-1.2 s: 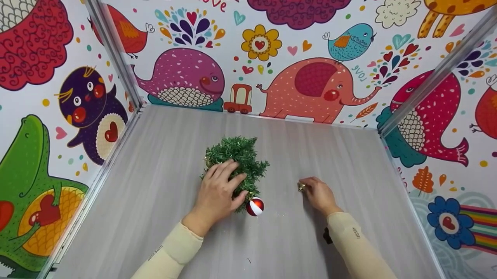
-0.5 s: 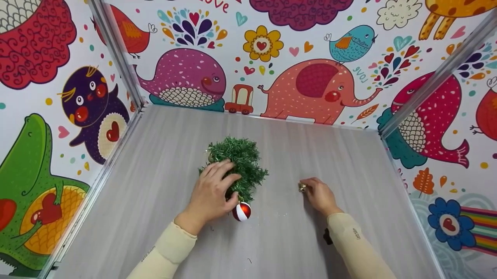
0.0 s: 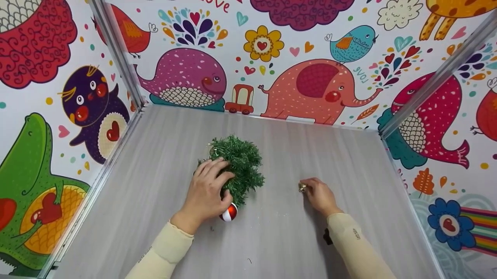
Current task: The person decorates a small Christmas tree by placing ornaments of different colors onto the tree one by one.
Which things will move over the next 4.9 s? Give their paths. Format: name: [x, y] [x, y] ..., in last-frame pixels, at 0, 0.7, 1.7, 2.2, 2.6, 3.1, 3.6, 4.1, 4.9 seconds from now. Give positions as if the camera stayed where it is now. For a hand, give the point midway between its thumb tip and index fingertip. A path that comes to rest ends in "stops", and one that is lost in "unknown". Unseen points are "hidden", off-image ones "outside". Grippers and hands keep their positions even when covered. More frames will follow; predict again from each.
small gold ornament: [303, 188] [303, 187] [303, 187] [298, 187] [285, 183] [271, 185] [267, 187] [264, 189] [258, 194]
left hand: [229, 186] [223, 184] [218, 183] [218, 183] [220, 183] [223, 182] [225, 183] [229, 188] [249, 204]
right hand: [303, 188] [303, 188] [303, 188] [299, 188] [284, 186] [271, 189] [267, 191] [263, 194] [259, 199]

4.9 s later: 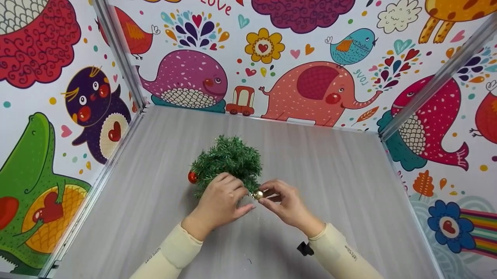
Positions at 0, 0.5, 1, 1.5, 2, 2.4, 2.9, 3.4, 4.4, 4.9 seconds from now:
small gold ornament: [259, 195] [255, 196] [256, 196] [255, 199] [250, 205] [251, 204] [251, 199] [253, 195] [250, 200] [249, 198]
left hand: [250, 204] [250, 202] [246, 200] [245, 199] [248, 198] [248, 198] [246, 196] [245, 189] stops
right hand: [259, 199] [256, 202] [256, 201] [255, 203] [251, 207] [251, 205] [256, 199] [255, 191] stops

